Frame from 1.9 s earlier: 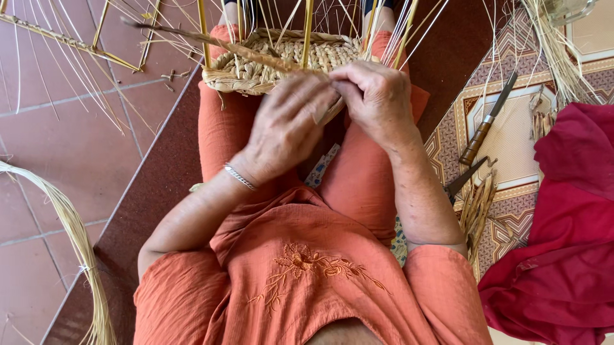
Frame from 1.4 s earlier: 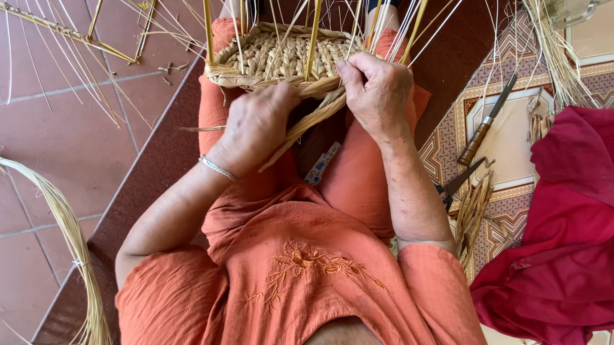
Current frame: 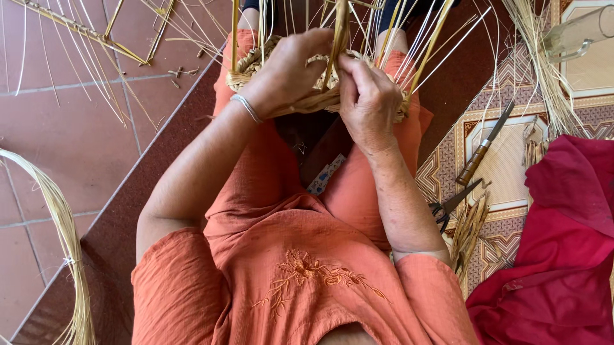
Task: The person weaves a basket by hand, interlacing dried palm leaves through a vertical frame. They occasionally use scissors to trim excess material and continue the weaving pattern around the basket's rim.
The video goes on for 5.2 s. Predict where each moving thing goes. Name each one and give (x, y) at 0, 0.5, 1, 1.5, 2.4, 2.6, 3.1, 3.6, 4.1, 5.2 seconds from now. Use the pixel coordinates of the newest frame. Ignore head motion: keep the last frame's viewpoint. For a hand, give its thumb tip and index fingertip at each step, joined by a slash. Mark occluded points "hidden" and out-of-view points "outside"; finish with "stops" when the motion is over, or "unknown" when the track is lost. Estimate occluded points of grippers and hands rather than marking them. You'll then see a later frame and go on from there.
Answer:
woven basket with yellow frame: (321, 69) (321, 66) (320, 65) (307, 66) (300, 68) (302, 67) (307, 63) (309, 62) (314, 62) (313, 64)
left hand: (323, 58)/(331, 39) (320, 59)/(325, 27) (328, 59)/(318, 43) (292, 83)/(288, 41) (284, 112)/(276, 105) (269, 78)/(269, 78) (240, 120)/(236, 105) (163, 32)/(176, 23) (294, 50)/(289, 33) (268, 94)/(251, 98)
right hand: (341, 66)/(340, 62) (332, 73)/(336, 68) (329, 75)/(330, 73) (326, 71)/(331, 65) (312, 64)/(329, 60) (311, 68)/(333, 60) (323, 106)/(313, 84) (316, 100)/(316, 86) (328, 81)/(329, 77) (314, 71)/(320, 68)

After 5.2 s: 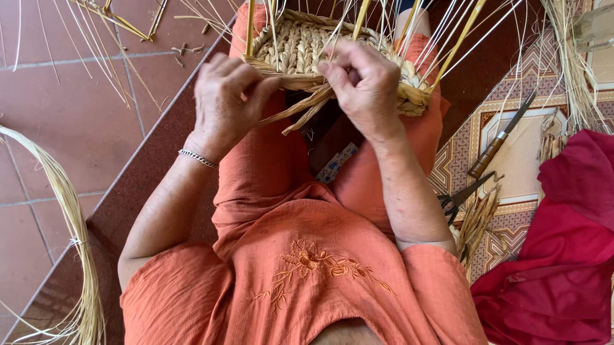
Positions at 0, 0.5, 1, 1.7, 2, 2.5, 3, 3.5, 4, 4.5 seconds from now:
woven basket with yellow frame: (326, 53) (338, 54) (362, 43) (340, 33) (345, 27) (364, 43) (364, 43) (351, 27) (353, 15) (351, 23)
dried palm leaf strip: hidden hidden hidden (469, 218) (457, 243) (433, 221) (213, 139) (39, 67) (215, 78) (218, 93)
left hand: (278, 83)/(259, 87) (276, 75)/(254, 84) (281, 67)/(267, 76) (252, 48)/(249, 62) (258, 53)/(253, 55) (403, 177)/(411, 151) (190, 51)/(208, 45) (202, 42)/(189, 33) (342, 53)/(334, 42) (325, 107)/(346, 73)
right hand: (328, 61)/(334, 57) (423, 87)/(430, 77) (458, 129)/(464, 123) (462, 229)/(466, 229) (456, 221)/(456, 219) (426, 204)/(425, 197) (442, 170)/(453, 160) (355, 38)/(359, 29) (360, 64)/(368, 59) (359, 29)/(365, 19)

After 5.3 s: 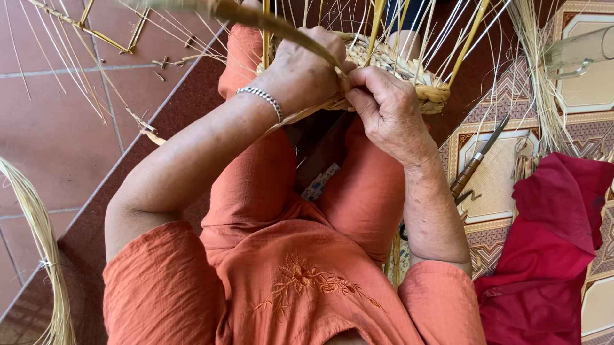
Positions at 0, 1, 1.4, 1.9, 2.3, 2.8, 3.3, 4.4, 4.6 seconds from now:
dried palm leaf strip: (302, 115) (293, 167) (312, 126) (144, 65) (288, 30) (229, 39) (247, 91) (194, 80) (200, 75)
left hand: (343, 71)/(330, 67) (286, 106)/(282, 97) (299, 151)/(290, 128) (284, 83)/(283, 69) (291, 51)/(284, 39) (261, 85)/(276, 71) (261, 91)/(250, 94) (279, 67)/(279, 47) (288, 69)/(301, 52)
right hand: (348, 90)/(349, 86) (321, 76)/(331, 80) (320, 62)/(317, 52) (315, 84)/(312, 76) (319, 73)/(319, 68) (305, 75)/(301, 73) (305, 58)/(314, 68) (304, 64)/(313, 51) (299, 63)/(299, 55)

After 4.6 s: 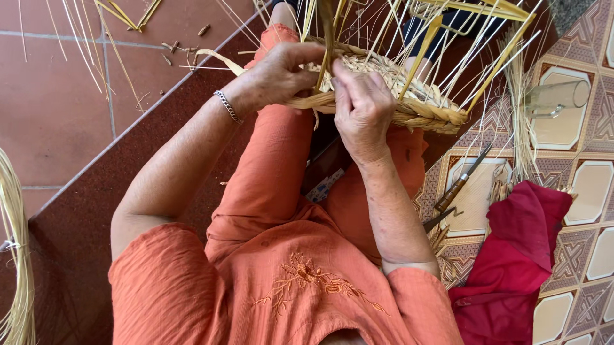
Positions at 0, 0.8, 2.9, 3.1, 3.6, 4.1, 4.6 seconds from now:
woven basket with yellow frame: (389, 81) (375, 69) (376, 97) (376, 97) (376, 97) (378, 88) (381, 92)
dried palm leaf strip: (230, 65) (224, 88) hidden hidden hidden hidden hidden
dried palm leaf strip: hidden hidden (404, 298) (430, 286) (377, 191) (111, 145) (310, 89)
left hand: (318, 74)/(332, 60) (276, 52)/(287, 63) unknown
right hand: (333, 71)/(336, 64) (365, 95)/(375, 81) (393, 239)/(402, 238) (419, 240)/(422, 243) (370, 207)/(385, 202) (327, 96)/(326, 88) (324, 105)/(329, 76)

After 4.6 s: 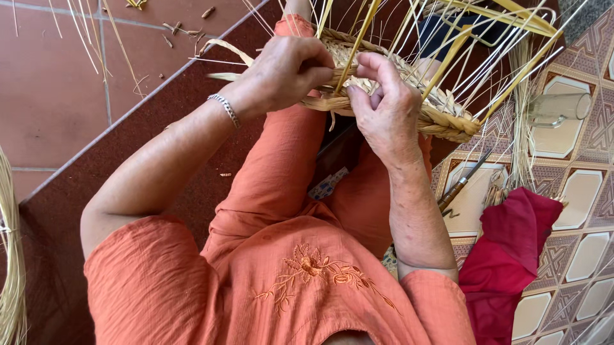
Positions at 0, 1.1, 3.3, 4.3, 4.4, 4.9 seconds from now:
woven basket with yellow frame: (403, 81) (403, 75) (435, 72) (408, 107) (401, 104) (396, 86)
dried palm leaf strip: (341, 70) (195, 115) (245, 29) (385, 108) (402, 110) (437, 129)
left hand: (329, 74)/(328, 70) (326, 89)/(325, 75) unknown
right hand: (352, 87)/(361, 57) (359, 81)/(353, 66) (383, 47)/(384, 44) (524, 190)/(534, 182) (530, 194)/(541, 187) (513, 184)/(516, 178)

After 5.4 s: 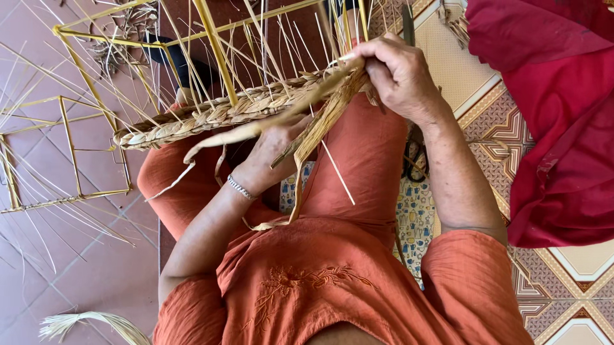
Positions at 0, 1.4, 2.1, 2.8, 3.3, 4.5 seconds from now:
woven basket with yellow frame: (245, 88) (233, 92) (229, 94) (229, 94) (225, 88) (222, 96)
dried palm leaf strip: (264, 125) (248, 127) (296, 103) (310, 93) (305, 95) hidden
left hand: (301, 147)/(322, 109) (325, 92)/(323, 105) (302, 121)/(289, 98) (299, 104)/(302, 88) (291, 110)/(300, 94) (322, 69)/(319, 60)
right hand: (364, 57)/(351, 57) (347, 79)/(346, 70) (336, 81)/(333, 78) (348, 64)/(349, 69) (343, 51)/(346, 57) (341, 80)/(335, 74)

